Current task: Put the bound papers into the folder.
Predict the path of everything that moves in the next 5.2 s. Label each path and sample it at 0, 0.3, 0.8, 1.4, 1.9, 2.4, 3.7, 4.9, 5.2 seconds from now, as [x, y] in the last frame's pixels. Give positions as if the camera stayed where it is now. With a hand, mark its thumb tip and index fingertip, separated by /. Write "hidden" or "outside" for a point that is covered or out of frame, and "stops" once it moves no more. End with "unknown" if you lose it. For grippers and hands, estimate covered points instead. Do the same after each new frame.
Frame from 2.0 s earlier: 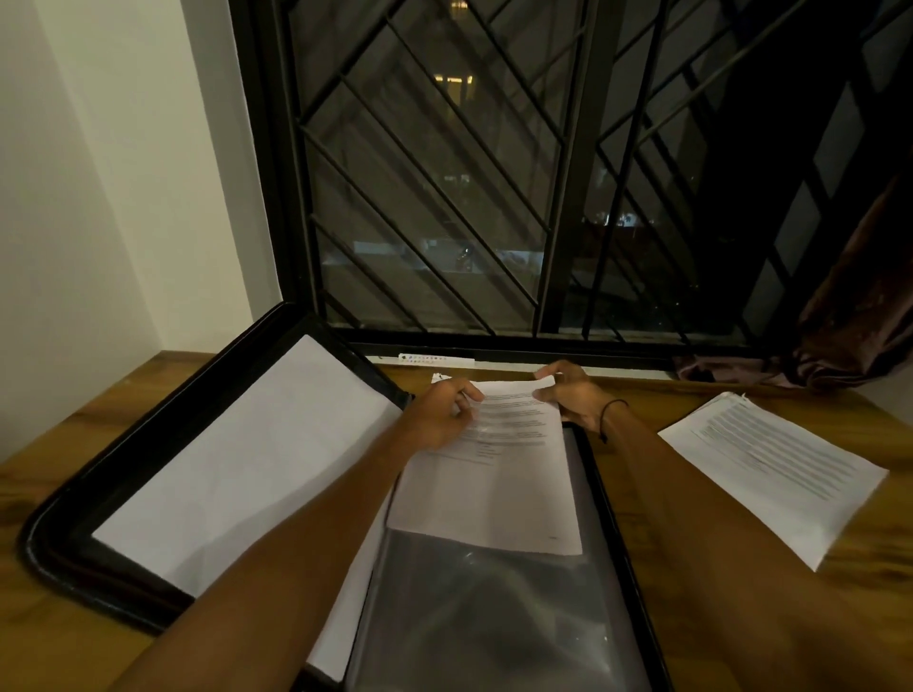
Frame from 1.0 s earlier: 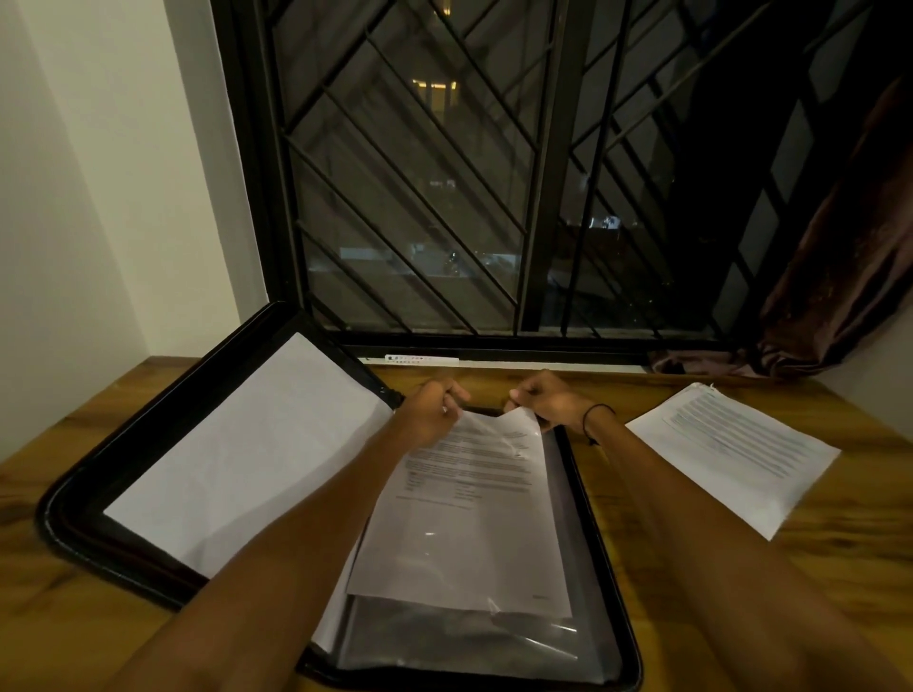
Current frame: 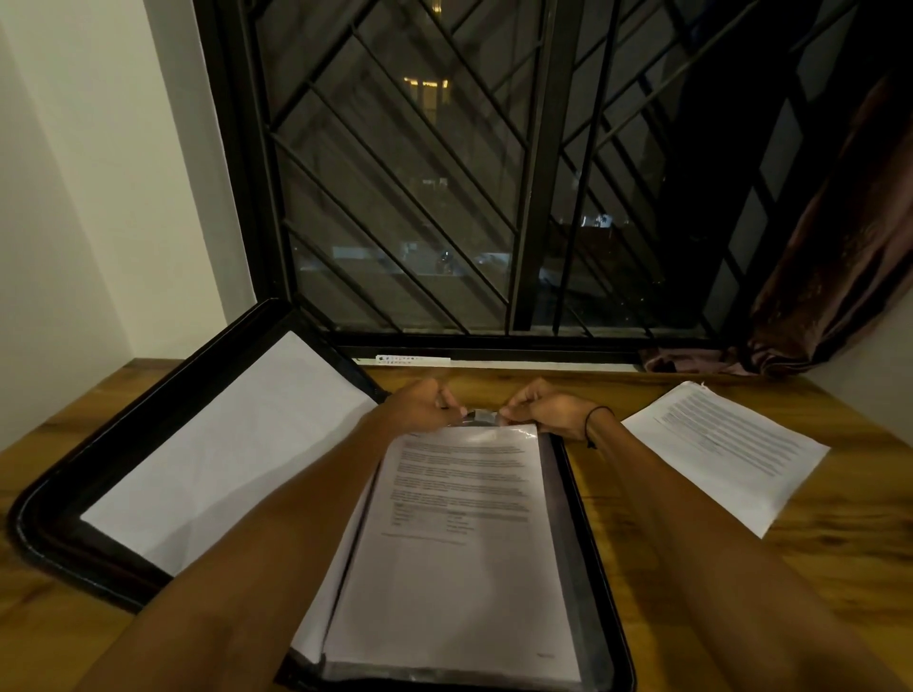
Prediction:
stapled printed papers: [456, 545] [456, 547] [455, 532] [262, 495] [276, 524] [222, 480] stops
stapled printed papers: [728, 452] [728, 452] [728, 452] [728, 452] [728, 452] [728, 452] [703, 469] [514, 442] [501, 434]
left hand: [470, 414]/[456, 412] [460, 416]/[456, 413] [437, 388]/[429, 387] [297, 407]/[288, 382] [301, 442]/[287, 375] [458, 457]/[453, 425] [551, 397]/[568, 432] [494, 383]/[490, 422] [499, 417]/[481, 420]
right hand: [494, 417]/[500, 427] [503, 424]/[504, 407] [515, 391]/[476, 431] [334, 498]/[334, 447] [318, 506]/[332, 451] [482, 453]/[480, 455] [602, 457]/[603, 437] [569, 394]/[566, 411] [494, 442]/[514, 432]

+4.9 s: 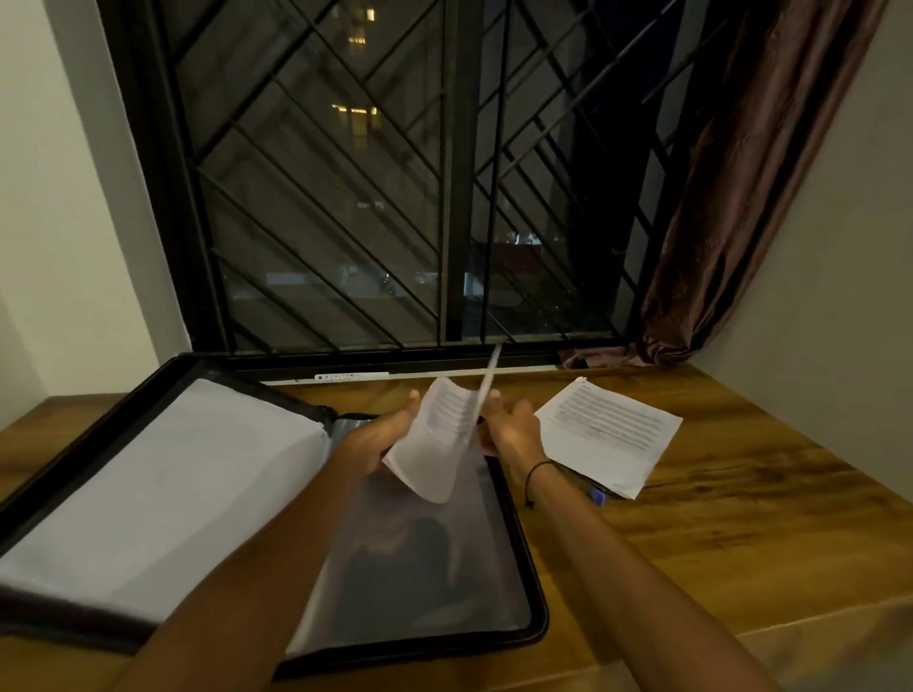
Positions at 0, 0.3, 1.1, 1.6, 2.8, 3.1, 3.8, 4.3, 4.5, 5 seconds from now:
stapled printed papers: [442, 435] [431, 430] [488, 389] [484, 337] [407, 363] [393, 381] [408, 404] [403, 413] [400, 421] [403, 390]
left hand: [422, 385]/[424, 423] [430, 416]/[416, 422] [405, 447]/[385, 428] [404, 434]/[399, 414] [386, 401]/[374, 402] [381, 388]/[371, 375] [382, 383]/[390, 384] [400, 402]/[381, 415] [412, 415]/[401, 412] [435, 427]/[420, 385]
right hand: [488, 389]/[488, 405] [427, 439]/[446, 429] [484, 385]/[497, 381] [481, 338]/[495, 333] [412, 364]/[433, 344] [392, 380]/[397, 373] [386, 358]/[412, 356] [438, 395]/[422, 380] [436, 405]/[422, 387] [436, 383]/[448, 371]

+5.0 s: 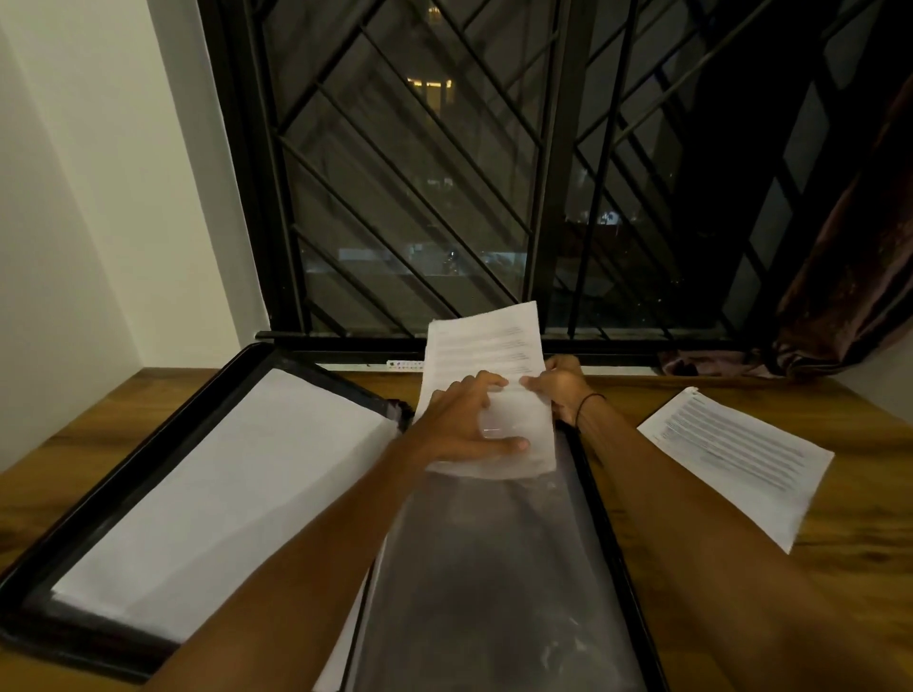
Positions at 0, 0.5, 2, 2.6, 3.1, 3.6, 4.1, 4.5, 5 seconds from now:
stapled printed papers: [486, 392] [485, 442] [482, 555] [445, 521] [261, 554] [243, 514] stops
stapled printed papers: [740, 461] [740, 461] [740, 461] [740, 461] [740, 461] [740, 461] [741, 465] [733, 457] [589, 448]
left hand: [525, 441]/[506, 389] [490, 422]/[489, 406] [466, 403]/[480, 403] [393, 336]/[401, 379] [260, 447]/[268, 351] [440, 459]/[431, 427] [562, 471]/[553, 452] [563, 408]/[574, 440] [524, 441]/[519, 443]
right hand: [521, 384]/[535, 371] [516, 409]/[512, 396] [506, 420]/[503, 414] [517, 390]/[445, 441] [348, 483]/[354, 467] [453, 485]/[457, 484] [630, 473]/[645, 434] [645, 464]/[640, 425] [524, 499]/[537, 478]

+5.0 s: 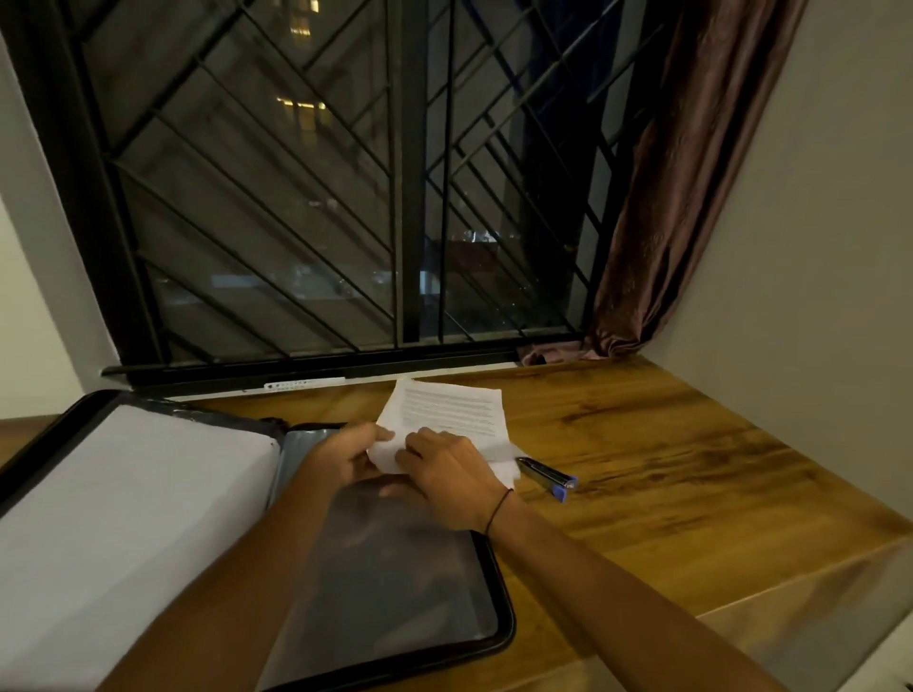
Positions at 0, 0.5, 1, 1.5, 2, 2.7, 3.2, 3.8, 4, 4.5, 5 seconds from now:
stapled printed papers: [449, 431] [399, 401] [403, 348] [375, 359] [368, 397] [405, 376] [438, 369] [440, 314] [415, 322] [404, 337] [383, 358]
left hand: [396, 435]/[393, 438] [339, 403]/[343, 410] [399, 393]/[383, 361] [363, 363]/[360, 349] [343, 352]/[365, 376] [351, 406]/[347, 428] [367, 440]/[352, 442] [370, 428]/[371, 426] [366, 424]/[367, 422] [370, 417]/[355, 410] [333, 426]/[334, 400]
right hand: [394, 482]/[406, 463] [439, 409]/[438, 401] [368, 355]/[394, 347] [375, 346]/[382, 343] [375, 364]/[382, 370] [395, 365]/[412, 351] [427, 357]/[447, 349] [423, 313]/[441, 311] [398, 322]/[416, 319] [386, 339]/[404, 328] [371, 359]/[399, 336]

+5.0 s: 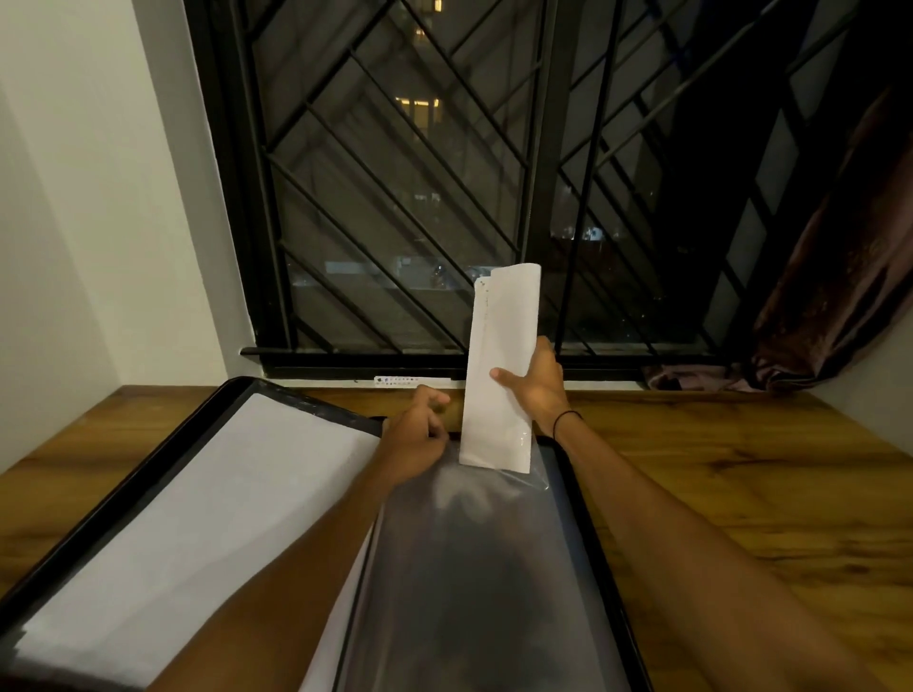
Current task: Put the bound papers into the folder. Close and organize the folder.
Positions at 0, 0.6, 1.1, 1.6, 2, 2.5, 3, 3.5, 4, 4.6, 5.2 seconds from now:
black zippered folder: [357, 556] [357, 556] [357, 556] [357, 556] [357, 556] [357, 556] [357, 556] [357, 556] [379, 563] [451, 564] [493, 561]
stapled printed papers: [211, 531] [211, 531] [211, 531] [211, 531] [211, 531] [211, 531] [211, 531] [211, 531] [242, 553] [365, 537] hidden
stapled printed papers: [501, 368] [471, 398] [471, 408] [472, 435] [476, 445] [477, 464] [468, 566] [473, 582] [478, 573] stops
left hand: [444, 436]/[448, 409] [462, 406]/[449, 405] [462, 405]/[428, 375] [489, 444]/[480, 422] [470, 433]/[477, 424] [465, 429]/[476, 420] [467, 432]/[478, 427] [443, 431]/[445, 415] [193, 450]/[194, 427] [388, 382]/[396, 310] [606, 478]/[577, 418]
right hand: [489, 368]/[520, 346] [458, 353]/[499, 354] [511, 374]/[505, 362] [493, 418]/[480, 401] [499, 414]/[498, 394] [510, 402]/[515, 370] [509, 423]/[503, 438] [518, 461]/[515, 435] [523, 466]/[524, 447] [512, 482]/[517, 469] [602, 410]/[558, 443]

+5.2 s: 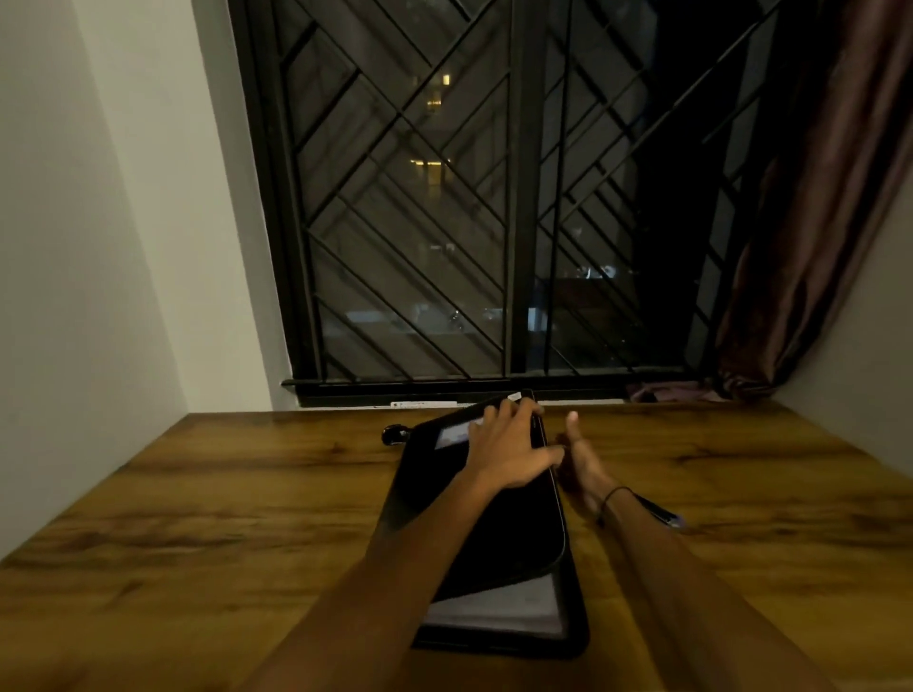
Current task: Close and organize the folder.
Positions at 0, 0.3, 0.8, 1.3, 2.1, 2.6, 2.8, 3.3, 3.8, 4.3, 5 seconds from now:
black zippered folder: [482, 528] [482, 541] [486, 547] [493, 539] [491, 543] [471, 548] [454, 546] [460, 530] [455, 515] [453, 511] [462, 512]
left hand: [561, 453]/[542, 412] [512, 462]/[513, 448] [384, 442]/[385, 416] [396, 436]/[385, 435] [372, 431]/[368, 433] [360, 435]/[353, 436] [360, 437]/[347, 432] [438, 489]/[433, 463] [438, 484]/[426, 465] stops
right hand: [567, 409]/[537, 440] [531, 461]/[532, 455] [499, 434]/[480, 425] [413, 416]/[394, 426] [492, 421]/[483, 419] [532, 448]/[531, 456] [535, 467]/[534, 477] [534, 474]/[525, 483] [572, 556]/[577, 569] [547, 635]/[553, 661] [393, 642]/[400, 673]

